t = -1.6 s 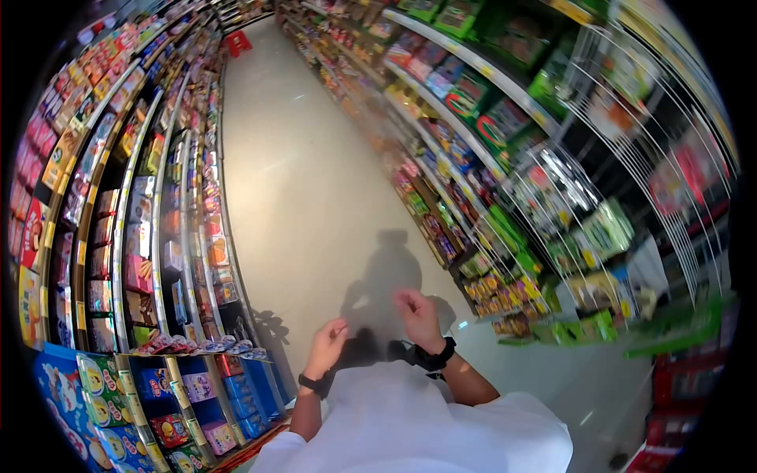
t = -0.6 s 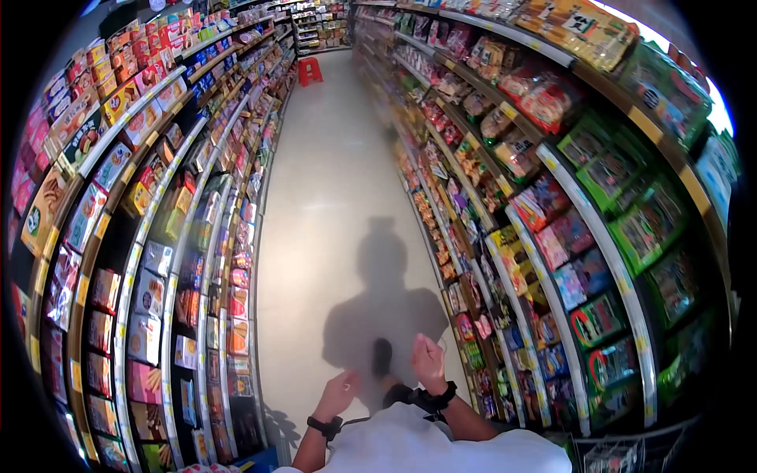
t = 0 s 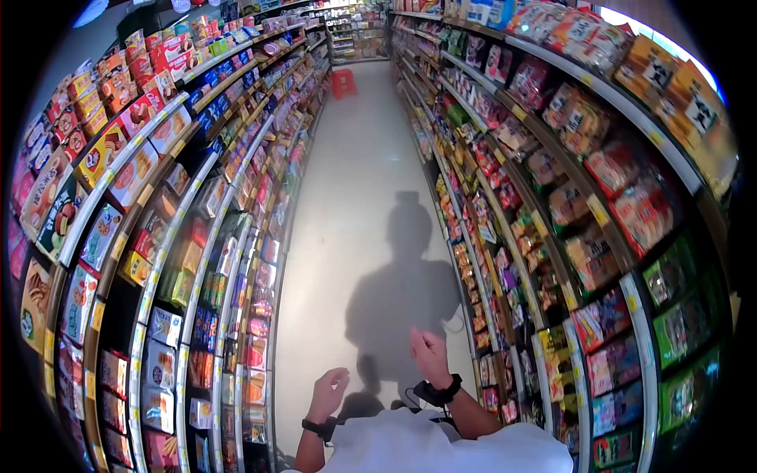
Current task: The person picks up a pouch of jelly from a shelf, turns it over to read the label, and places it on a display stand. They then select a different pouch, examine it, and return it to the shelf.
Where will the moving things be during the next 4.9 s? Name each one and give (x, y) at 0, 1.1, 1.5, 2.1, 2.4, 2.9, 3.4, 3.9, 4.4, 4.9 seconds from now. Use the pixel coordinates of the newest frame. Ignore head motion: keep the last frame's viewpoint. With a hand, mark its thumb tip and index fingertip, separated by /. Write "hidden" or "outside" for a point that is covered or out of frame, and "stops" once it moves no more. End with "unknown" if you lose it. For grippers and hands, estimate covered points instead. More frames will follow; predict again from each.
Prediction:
orange jelly pouch with white cap: hidden hidden hidden hidden (435, 51) (435, 51) (435, 51) (434, 51) (426, 52) (412, 63)
left hand: (347, 378)/(346, 369) (357, 171)/(357, 173) (362, 138)/(362, 139) (366, 107)/(367, 109) (368, 103)/(367, 104) (383, 81)/(383, 80) (408, 64)/(410, 61) (425, 56)/(430, 53) (426, 58)/(430, 54) (411, 70)/(415, 70)
right hand: (415, 329)/(415, 350) (384, 134)/(384, 141) (384, 107)/(384, 113) (384, 81)/(385, 83) (387, 77)/(390, 79) (399, 63)/(404, 62) (423, 58)/(430, 57) (433, 52)/(438, 53) (428, 52)/(430, 50) (410, 62)/(412, 60)

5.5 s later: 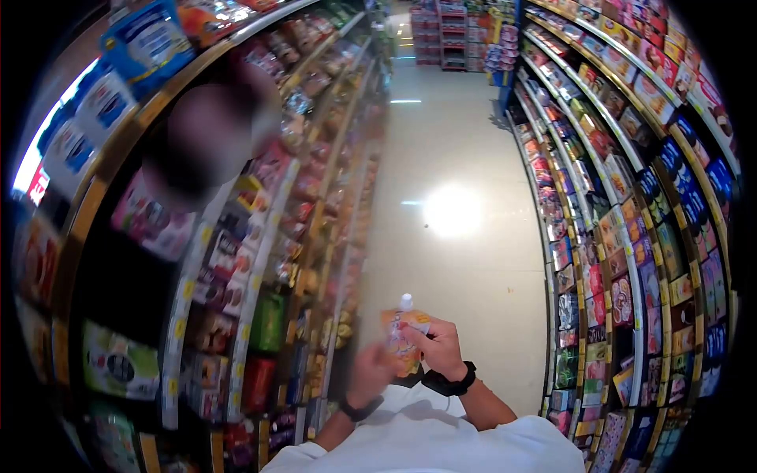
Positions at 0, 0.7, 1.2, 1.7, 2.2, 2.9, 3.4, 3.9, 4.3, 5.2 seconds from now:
orange jelly pouch with white cap: (405, 337) (425, 163) (443, 94) (458, 76) (467, 44) (450, 28) (445, 27) (443, 19) (441, 18) (449, 8)
left hand: (400, 359)/(393, 344) (419, 190)/(423, 187) (441, 121)/(439, 121) (461, 87)/(456, 84) (471, 52)/(466, 50) (454, 34)/(447, 31) (449, 34)/(442, 31) (441, 23)/(443, 24) (438, 22)/(440, 22) (449, 12)/(449, 12)
right hand: (406, 330)/(400, 325) (430, 152)/(432, 174) (448, 80)/(446, 94) (459, 76)/(455, 84) (466, 47)/(465, 52) (448, 30)/(448, 35) (445, 28)/(445, 32) (445, 19)/(443, 22) (441, 18)/(439, 21) (448, 9)/(449, 11)

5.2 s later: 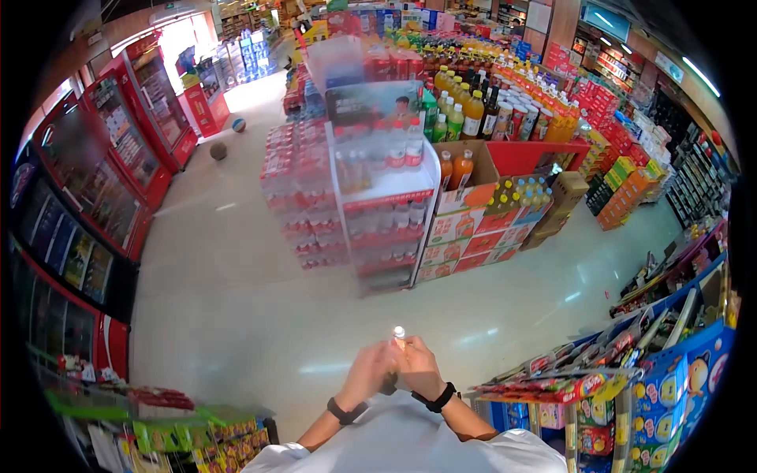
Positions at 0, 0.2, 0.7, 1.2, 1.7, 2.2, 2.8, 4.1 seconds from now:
orange jelly pouch with white cap: (399, 351) (413, 259) (396, 188) (390, 146) (377, 150) (376, 145) (348, 169) hidden
left hand: (393, 360)/(392, 342) (404, 287)/(404, 267) (399, 226)/(390, 200) (398, 178)/(384, 158) (392, 175)/(378, 161) (384, 189)/(366, 179) (319, 278)/(293, 274) outside
right hand: (393, 350)/(395, 351) (410, 265)/(420, 274) (394, 199)/(399, 198) (389, 156)/(389, 156) (380, 161)/(379, 160) (376, 158)/(379, 152) (301, 249)/(293, 241) outside

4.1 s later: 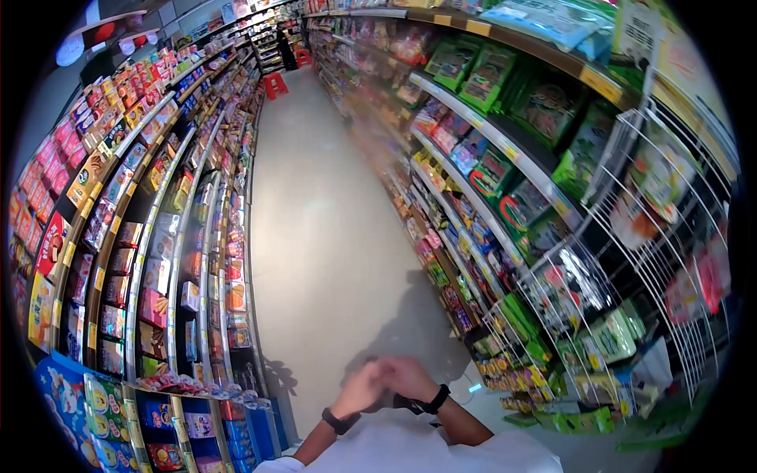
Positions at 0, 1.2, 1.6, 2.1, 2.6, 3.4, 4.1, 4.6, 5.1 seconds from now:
left hand: (384, 380)/(381, 373) (316, 174)/(319, 172) (308, 135)/(311, 136) (295, 118)/(297, 118) (290, 104)/(291, 105) (293, 81)/(294, 82) (294, 70)/(295, 70) (304, 61)/(305, 61) (317, 53)/(319, 51)
right hand: (383, 375)/(376, 368) (316, 175)/(313, 175) (307, 136)/(307, 138) (295, 120)/(293, 121) (288, 101)/(288, 102) (292, 79)/(292, 81) (295, 66)/(297, 65) (304, 57)/(311, 56) (316, 49)/(322, 48)

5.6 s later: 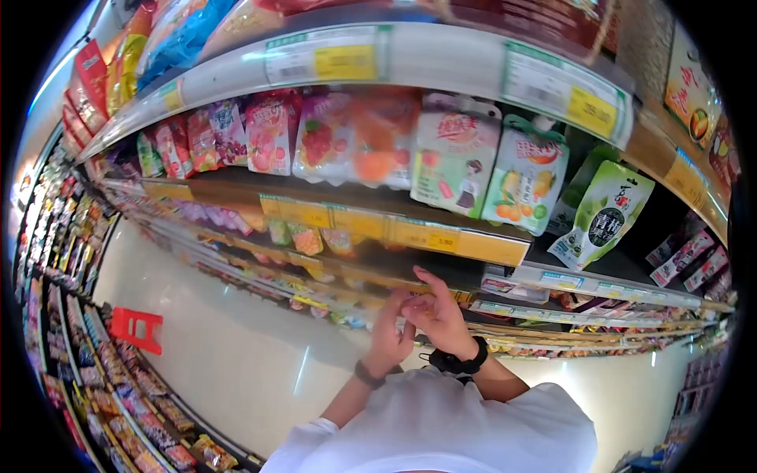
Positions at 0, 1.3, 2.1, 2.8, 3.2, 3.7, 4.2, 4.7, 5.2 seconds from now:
red jelly pouch with white cap: hidden (405, 273) (562, 457) (626, 461) (641, 459) hidden hidden hidden hidden
left hand: (411, 319)/(403, 289) (412, 330)/(394, 276) (535, 454)/(546, 441) (616, 460)/(618, 455) (633, 455)/(634, 451) (664, 442)/(664, 439) unknown
right hand: (408, 313)/(417, 278) (396, 300)/(394, 279) outside (620, 472)/(621, 468) (640, 465)/(640, 463) unknown

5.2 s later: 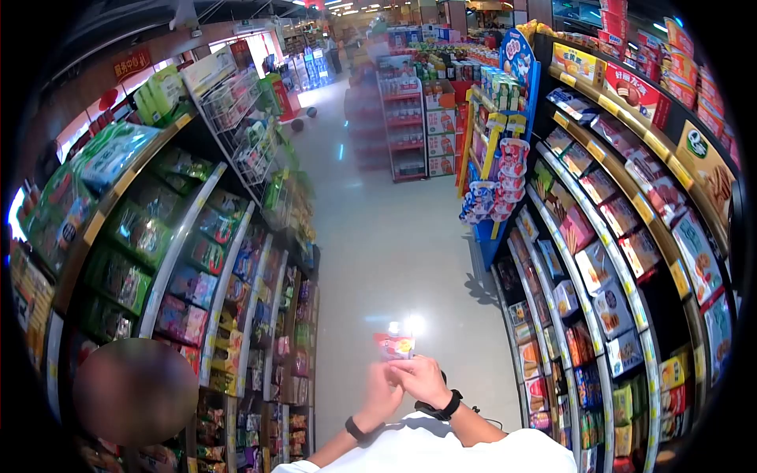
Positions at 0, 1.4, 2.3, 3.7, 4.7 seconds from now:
red jelly pouch with white cap: (395, 351) (371, 152) (380, 106) (404, 74) (397, 73)
left hand: (405, 381)/(395, 368) (380, 170)/(374, 172) (386, 121)/(381, 121) (406, 84)/(404, 80) (395, 87)/(393, 87)
right hand: (392, 371)/(388, 363) (380, 172)/(376, 172) (384, 115)/(384, 114) (404, 80)/(406, 81) (396, 77)/(398, 73)

